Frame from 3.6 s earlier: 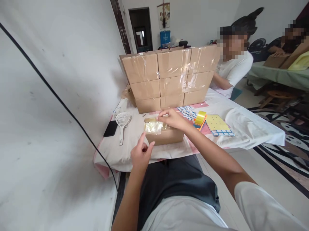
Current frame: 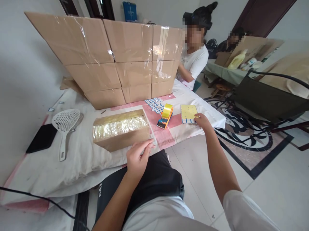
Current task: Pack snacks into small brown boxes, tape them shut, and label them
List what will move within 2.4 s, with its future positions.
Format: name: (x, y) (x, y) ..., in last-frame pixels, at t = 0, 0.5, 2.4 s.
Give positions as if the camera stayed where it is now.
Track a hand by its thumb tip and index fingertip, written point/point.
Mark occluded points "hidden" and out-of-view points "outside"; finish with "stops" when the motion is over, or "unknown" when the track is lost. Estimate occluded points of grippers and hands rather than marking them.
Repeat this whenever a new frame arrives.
small taped brown box: (121, 130) (121, 130) (129, 130)
small white label sticker: (154, 143) (153, 145) (146, 130)
left hand: (150, 145)/(154, 141) (151, 145)/(151, 138) (118, 127)/(116, 118)
right hand: (195, 119)/(196, 116) (156, 145)/(154, 145) (147, 131)/(147, 130)

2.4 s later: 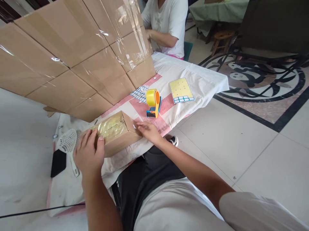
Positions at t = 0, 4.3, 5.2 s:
small taped brown box: (115, 133) (145, 61) (145, 61)
small white label sticker: (135, 126) (157, 63) (157, 63)
small brown box with taped flaps: hidden (52, 109) (38, 115)
right hand: (135, 127)/(135, 126) (72, 120)/(68, 114) (74, 126)/(73, 128)

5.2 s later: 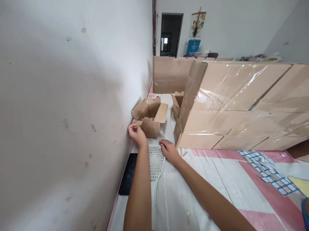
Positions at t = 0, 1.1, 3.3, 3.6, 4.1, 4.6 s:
small brown box with taped flaps: (150, 117) (150, 117) (158, 117) (160, 119) (158, 115) (161, 113)
left hand: (139, 128)/(137, 127) (145, 125)/(141, 127) (150, 123)/(146, 125) (147, 128)/(145, 129) (152, 127)/(149, 128) (157, 128)/(155, 123)

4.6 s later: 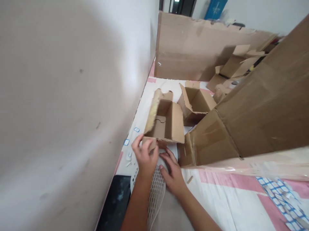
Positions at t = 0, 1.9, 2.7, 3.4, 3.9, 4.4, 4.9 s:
small brown box with taped flaps: (164, 121) (147, 123) (194, 219) outside hidden hidden hidden
purple and white soft pack: hidden (184, 129) outside hidden hidden hidden hidden
left hand: (155, 143)/(153, 139) (136, 147)/(139, 138) unknown
right hand: (161, 165)/(159, 155) (166, 134)/(163, 127) unknown

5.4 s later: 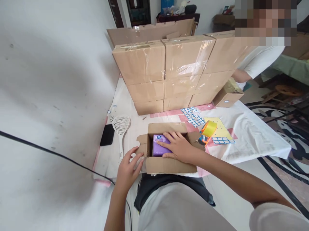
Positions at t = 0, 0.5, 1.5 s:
left hand: (140, 160)/(143, 153) (148, 164)/(141, 145) (155, 151)/(156, 140)
right hand: (163, 157)/(157, 142) (213, 143)/(210, 131) (193, 141)/(185, 132)

